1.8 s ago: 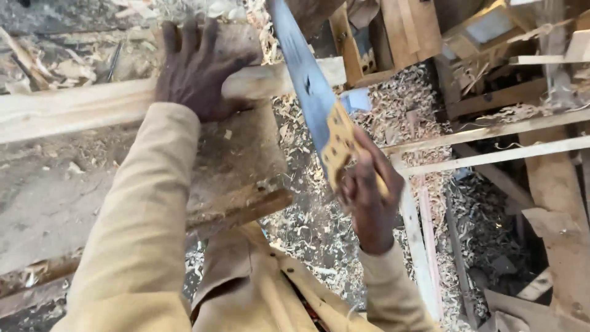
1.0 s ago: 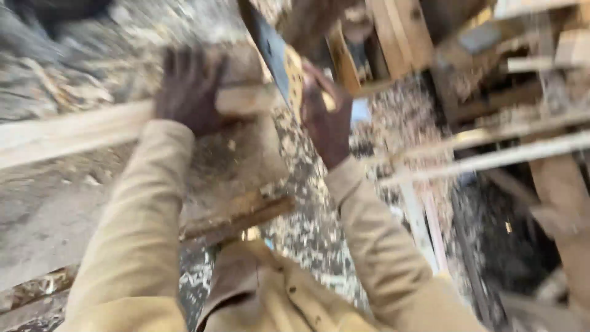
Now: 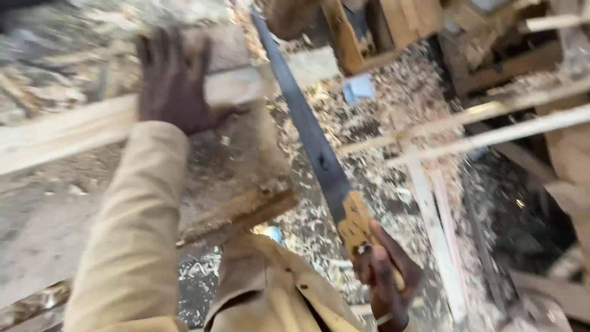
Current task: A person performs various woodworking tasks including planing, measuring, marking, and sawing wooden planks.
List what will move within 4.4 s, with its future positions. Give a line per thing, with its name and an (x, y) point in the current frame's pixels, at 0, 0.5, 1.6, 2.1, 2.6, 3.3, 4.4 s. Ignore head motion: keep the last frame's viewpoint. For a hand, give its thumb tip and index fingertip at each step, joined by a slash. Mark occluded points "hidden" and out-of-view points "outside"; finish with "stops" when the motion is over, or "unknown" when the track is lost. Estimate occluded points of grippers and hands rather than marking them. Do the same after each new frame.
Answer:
hand saw with light wooden handle: (323, 161) (319, 158) (316, 121) (301, 48) (311, 51) (317, 71) (304, 53)
pale wooden plank: (106, 121) (109, 122) (111, 132) (99, 122) (113, 118) (114, 113) (118, 136)
left hand: (239, 103)/(204, 36) (237, 111)/(206, 43) (243, 110)/(208, 37) (252, 111)/(206, 41) (256, 105)/(208, 35) stops
right hand: (367, 238)/(365, 211) (358, 235)/(348, 215) (347, 187)/(342, 158) (333, 117)/(327, 95) (335, 122)/(333, 103) (341, 146)/(336, 120) (326, 72)/(312, 49)

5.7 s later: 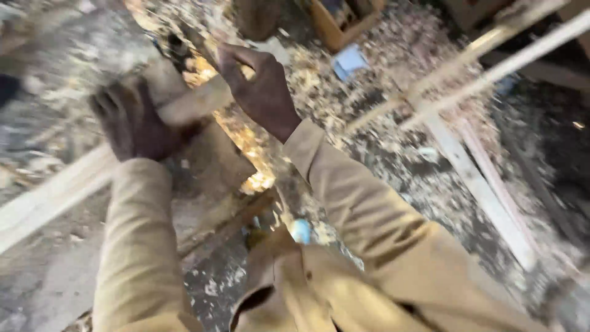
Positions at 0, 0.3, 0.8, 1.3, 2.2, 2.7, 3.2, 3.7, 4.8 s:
hand saw with light wooden handle: (198, 44) (296, 140) (284, 131) (241, 102) (252, 111) (251, 119) (298, 148) (202, 8) outside
pale wooden plank: (83, 177) (58, 178) (66, 171) (79, 175) (79, 159) (60, 192) (39, 195) (53, 191) (46, 198)
left hand: (196, 114)/(133, 79) (194, 113)/(122, 66) (195, 114)/(124, 64) (190, 110)/(120, 71) (199, 114)/(128, 68) (192, 117)/(124, 71) (193, 123)/(118, 70) (191, 121)/(128, 76) (180, 115)/(99, 64)
right hand: (221, 59)/(217, 46) (335, 205)/(323, 183) (327, 205)/(315, 189) (300, 166)/(285, 143) (318, 175)/(311, 173) (314, 181)/(303, 170) (330, 218)/(319, 203) (167, 142)/(157, 116) (261, 37)/(269, 36)

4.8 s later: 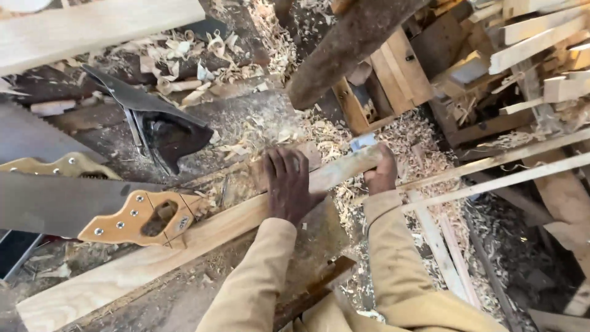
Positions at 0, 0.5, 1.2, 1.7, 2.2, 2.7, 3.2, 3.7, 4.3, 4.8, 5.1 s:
pale wooden plank: (203, 238) (202, 241) (197, 230) (278, 204) (307, 189) (282, 209) (279, 203) (262, 206) (253, 199) (253, 221) (189, 231)
dark metal hand plane: (152, 120) (152, 120) (169, 106) (376, 168) (349, 184) (336, 172) (355, 219) (342, 182) (336, 156) (336, 168) (367, 208)
left hand: (323, 193)/(292, 147) (320, 197)/(296, 150) (310, 189)/(292, 161) (336, 189)/(307, 147) (344, 174)/(313, 147) (329, 187)/(303, 153) (355, 179)/(335, 171) (321, 192)/(317, 138) (326, 182)/(309, 137) (324, 192)/(306, 145) (311, 189)/(295, 152)
right hand: (375, 145)/(376, 144) (361, 130)/(380, 121) (175, 144)/(157, 116) (426, 170)/(404, 162) (395, 184)/(391, 199) (391, 169)/(382, 183) (406, 207)/(391, 211) (399, 178)/(389, 192) (395, 161)/(378, 169) (386, 164)/(384, 182) (422, 216)/(410, 234)

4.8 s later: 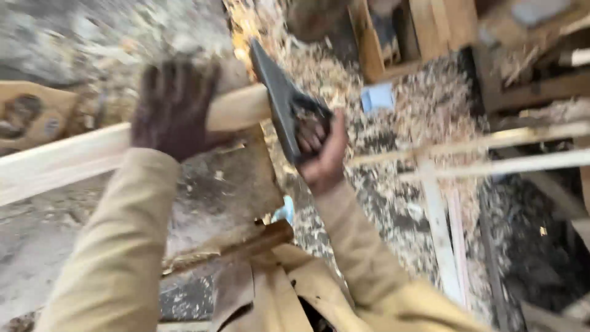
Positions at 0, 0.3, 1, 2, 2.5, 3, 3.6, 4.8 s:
pale wooden plank: (101, 150) (25, 154) outside outside outside outside outside outside
dark metal hand plane: (288, 103) (281, 205) outside outside stops
left hand: (239, 128)/(207, 52) (228, 123)/(192, 61) (40, 250)/outside outside outside outside outside outside
right hand: (335, 101)/(326, 127) (355, 181)/(333, 203) (82, 194)/(84, 159) outside outside outside outside outside

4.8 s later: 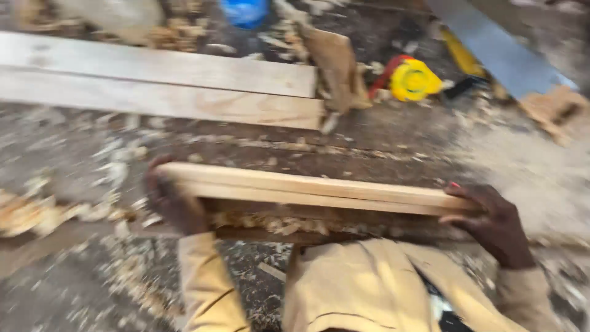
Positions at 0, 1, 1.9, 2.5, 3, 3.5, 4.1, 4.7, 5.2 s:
pale wooden plank: (318, 198) (338, 205) (361, 213) (356, 207) (333, 208) (507, 219) (488, 216) (550, 215) (530, 203)
pale wooden plank: (318, 184) (293, 188) (359, 196) (350, 194) (325, 193) (510, 208) (488, 206) (556, 203) (529, 190)
yellow tape measure: (414, 80) (414, 80) (414, 80) (414, 80) (403, 79) (352, 199) (338, 154) stops
short red pencil: (454, 186) hidden (529, 201) (557, 188) (430, 60) (470, 173) (551, 211) (533, 213) (568, 211)
left hand: (157, 173)/(163, 161) (290, 140)/(294, 146) (198, 195)/(200, 200) (197, 188)/(200, 196) (207, 191)/(200, 198) (422, 219)/(415, 175) (461, 224)/(470, 186) (514, 224)/(499, 194) (509, 219)/(505, 194)
right hand: (448, 218)/(450, 188) (525, 205)/(520, 189) (516, 202)/(523, 207) (534, 188)/(535, 186) (390, 93)/(413, 65) (465, 205)/(456, 182) (548, 229)/(536, 206) (518, 217)/(541, 210) (563, 217)/(557, 208)

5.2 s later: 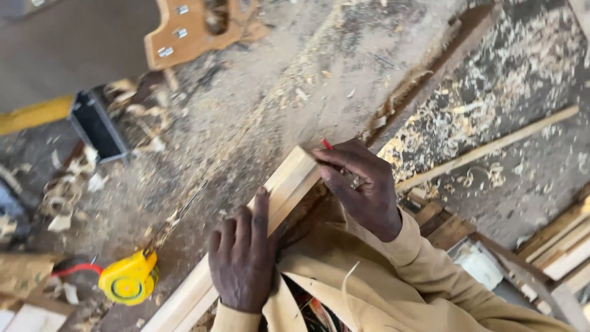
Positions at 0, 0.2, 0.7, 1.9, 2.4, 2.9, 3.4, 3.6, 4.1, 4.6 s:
pale wooden plank: (221, 286) outside outside stops
pale wooden plank: (207, 272) outside outside stops
yellow tape measure: (129, 279) (129, 279) (132, 271) outside outside outside outside outside stops
short red pencil: (327, 146) (309, 157) hidden (293, 158) (328, 192) (291, 172) (270, 228) (268, 217) (293, 171) (278, 190)
left hand: (279, 226)/(259, 191) (270, 228)/(249, 200) (139, 294)/(109, 277) outside outside outside outside outside outside outside
right hand: (324, 166)/(317, 152) (303, 177)/(304, 162) (243, 273)/(244, 250) (284, 179)/(287, 167) (305, 190)/(294, 173) (267, 184)/(267, 163) (254, 234)/(251, 222) (256, 227)/(259, 214) (301, 181)/(298, 165) (279, 201)/(292, 188)

